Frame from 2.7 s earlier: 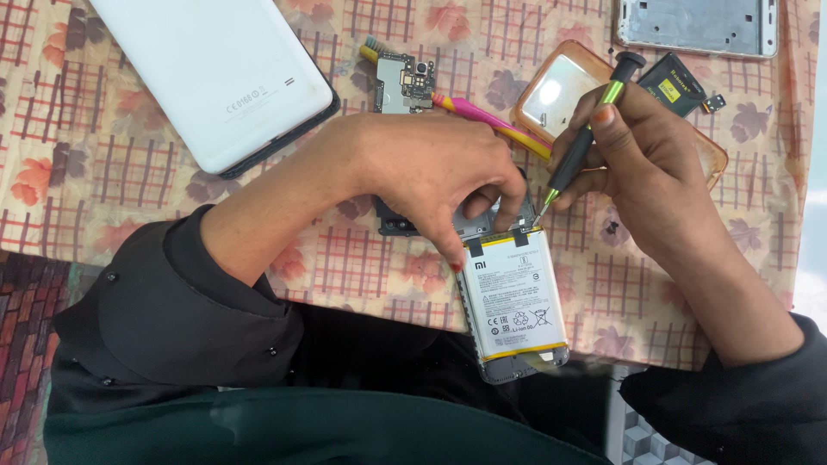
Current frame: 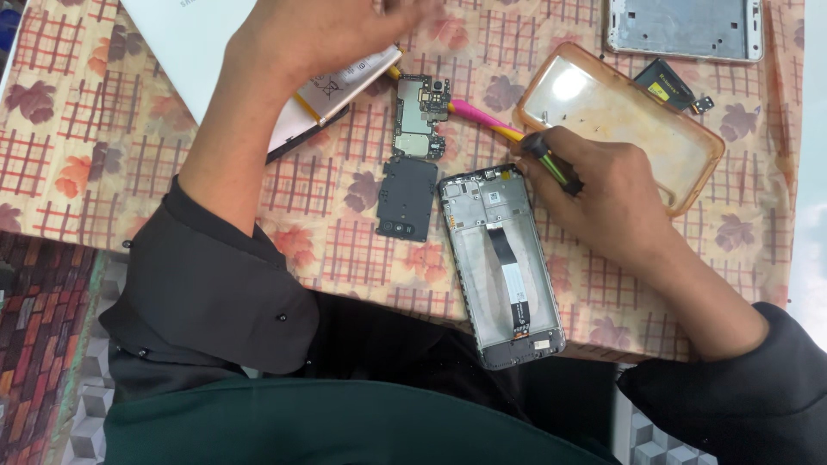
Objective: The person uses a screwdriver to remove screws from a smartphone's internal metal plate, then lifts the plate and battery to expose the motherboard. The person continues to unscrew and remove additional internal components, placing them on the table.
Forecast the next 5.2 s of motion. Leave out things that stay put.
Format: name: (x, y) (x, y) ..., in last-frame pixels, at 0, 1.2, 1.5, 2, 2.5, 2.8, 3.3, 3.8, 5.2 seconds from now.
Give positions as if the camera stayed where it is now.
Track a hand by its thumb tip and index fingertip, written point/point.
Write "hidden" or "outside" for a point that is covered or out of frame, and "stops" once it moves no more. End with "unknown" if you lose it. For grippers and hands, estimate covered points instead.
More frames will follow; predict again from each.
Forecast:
black and green screwdriver: (552, 164) (569, 149) (565, 152) (557, 161) (559, 161) (556, 163) (544, 175) (555, 169) (568, 157)
white Mi battery with yellow edges: (339, 71) (332, 55) stops
phone motherboard: (419, 116) (490, 165) (491, 190) (489, 198) stops
black motherboard cover plate: (407, 199) (407, 199) (407, 199) (407, 199) (407, 199) (407, 199) (407, 199) (407, 199) (476, 158)
left hand: (416, 44)/(401, 27) (474, 152)/(491, 126) (466, 194)/(461, 175) (458, 200)/(455, 177) (465, 203)/(460, 178) (463, 205)/(460, 177) (468, 79)/(459, 66) (444, 64)/(435, 42) (472, 191)/(539, 146)
right hand: (524, 166)/(529, 146) (539, 154)/(529, 127) (540, 161)/(526, 134) (526, 176)/(519, 162) (525, 175)/(524, 161) (525, 178)/(523, 156) (504, 212)/(508, 152) (507, 201)/(519, 145) (539, 154)/(538, 153)

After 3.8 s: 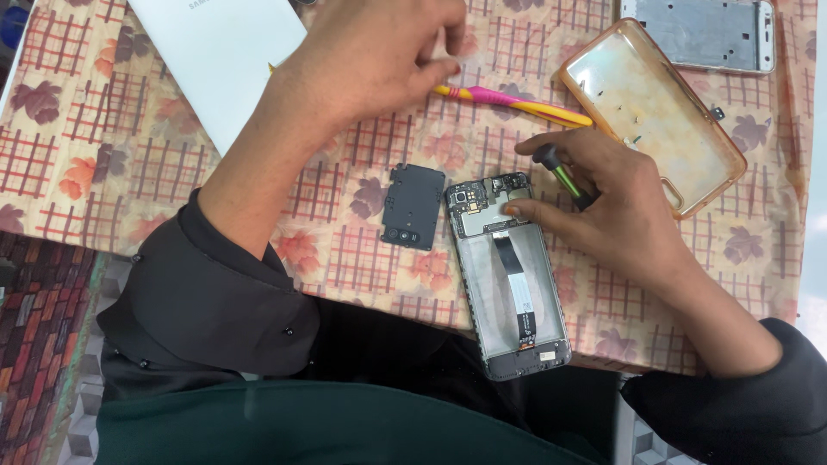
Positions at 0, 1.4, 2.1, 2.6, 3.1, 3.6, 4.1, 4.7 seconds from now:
black and green screwdriver: (563, 177) (576, 166) (577, 166) (590, 163) (582, 182) (565, 187) (558, 202) (647, 130)
black motherboard cover plate: (412, 207) (487, 166) (500, 209) (506, 207) (496, 206) (491, 206) (487, 208) (495, 208)
left hand: (451, 70)/(443, 48) (478, 198)/(549, 154) (517, 186)/(525, 166) (507, 228)/(541, 173) (484, 212)/(506, 169) (490, 104)/(493, 89) (458, 51)/(448, 35) (478, 221)/(499, 171)
right hand: (514, 209)/(527, 152) (547, 161)/(546, 161) (536, 180)/(541, 171) (534, 185)/(545, 166) (533, 187)/(543, 169) (510, 223)/(529, 175) (516, 206)/(516, 188) (603, 144)/(642, 126)

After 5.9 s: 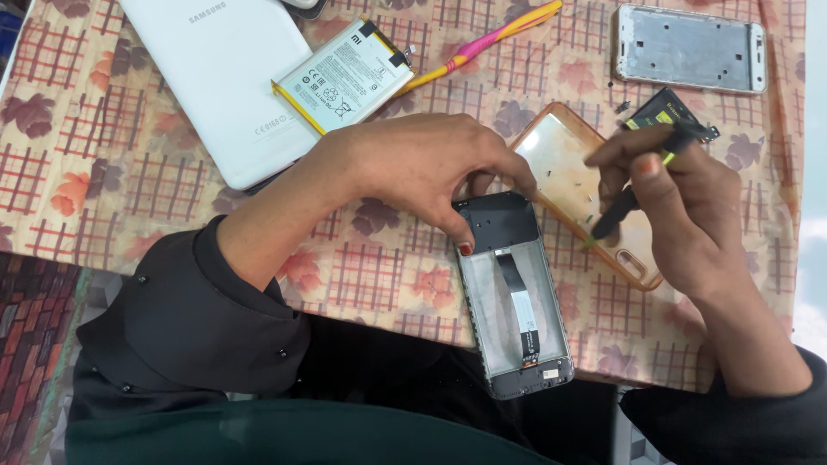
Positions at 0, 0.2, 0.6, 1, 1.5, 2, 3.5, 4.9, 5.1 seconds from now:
black and green screwdriver: (636, 187) (638, 194) (619, 199) (654, 140) (661, 124) (654, 127) (613, 194) (619, 168) (623, 164)
left hand: (461, 252)/(521, 194) (459, 254)/(524, 196) (458, 252)/(523, 199) (460, 251)/(524, 199) (458, 252)/(520, 199) (456, 249)/(503, 187) (455, 248)/(490, 188) (456, 254)/(509, 207) (457, 249)/(508, 203)
right hand: (644, 164)/(607, 166) (644, 181)/(613, 187) (604, 197)/(607, 178) (635, 136)/(744, 91) (621, 145)/(739, 83) (619, 152)/(725, 97) (575, 212)/(677, 169) (583, 192)/(657, 125) (588, 185)/(687, 120)

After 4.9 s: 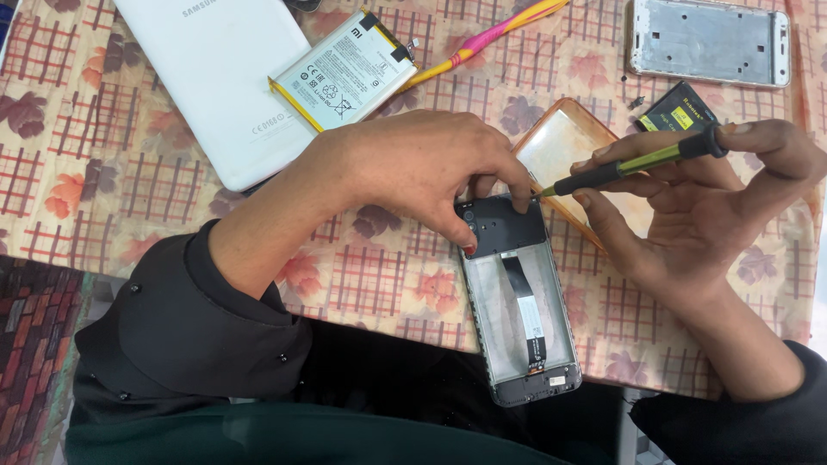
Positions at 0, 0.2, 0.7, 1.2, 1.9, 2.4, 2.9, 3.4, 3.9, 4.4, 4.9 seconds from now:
black and green screwdriver: (633, 165) (638, 161) (636, 158) (642, 163) (632, 161) (644, 163) (635, 167) (636, 166) (645, 162) (634, 163) (650, 161)
left hand: (461, 253)/(517, 205) (462, 249)/(515, 201) (462, 244)/(506, 194) (461, 247)/(517, 198) (462, 245)/(516, 201) (465, 241)/(511, 201) (464, 242)/(506, 196) (464, 243)/(508, 196) (463, 244)/(508, 201) (464, 249)/(510, 200) (475, 241)/(500, 200)
right hand: (594, 189)/(676, 120) (599, 182)/(708, 114) (597, 185)/(688, 111) (602, 187)/(705, 119) (593, 180)/(701, 117) (604, 185)/(707, 113) (601, 189)/(708, 128) (599, 185)/(720, 127) (607, 188)/(716, 118) (598, 185)/(715, 122) (609, 180)/(720, 109)

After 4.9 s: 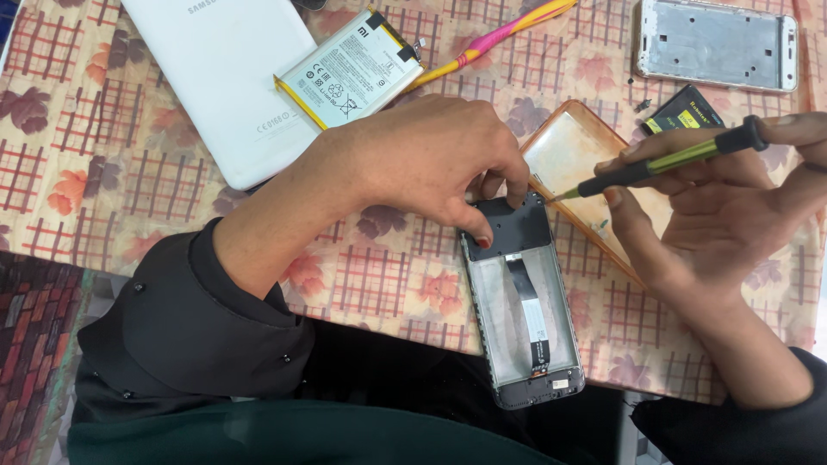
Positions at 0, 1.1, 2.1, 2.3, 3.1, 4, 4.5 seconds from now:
black and green screwdriver: (656, 165) (646, 185) (645, 167) (645, 166) (639, 170) stops
left hand: (479, 243)/(504, 202) (480, 243)/(506, 197) (478, 243)/(506, 198) (476, 241)/(504, 197) (480, 240)/(514, 198) (507, 244)/(485, 204) (509, 235)/(478, 202)
right hand: (614, 184)/(730, 115) (611, 200)/(728, 143) (605, 191)/(695, 123) (604, 189)/(703, 120) (606, 191)/(725, 132) stops

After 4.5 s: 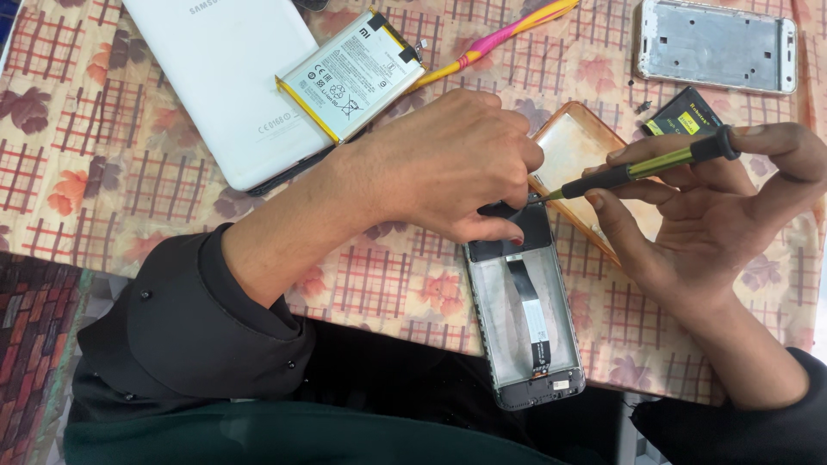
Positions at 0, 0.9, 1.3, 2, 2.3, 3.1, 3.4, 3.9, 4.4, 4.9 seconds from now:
left hand: (510, 237)/(479, 203) (510, 243)/(507, 209) (505, 245)/(506, 212) (507, 246)/(505, 213) (510, 246)/(505, 213) (492, 232)/(519, 202) (493, 233)/(523, 205) (493, 230)/(517, 195) (495, 231)/(522, 200) (494, 230)/(522, 199)
right hand: (608, 189)/(728, 135) (611, 193)/(738, 128) (615, 194)/(746, 127) (612, 189)/(719, 126) (613, 190)/(731, 125) (610, 198)/(730, 127) (613, 195)/(739, 131) (608, 196)/(718, 132) (616, 197)/(761, 133) (616, 198)/(737, 133)

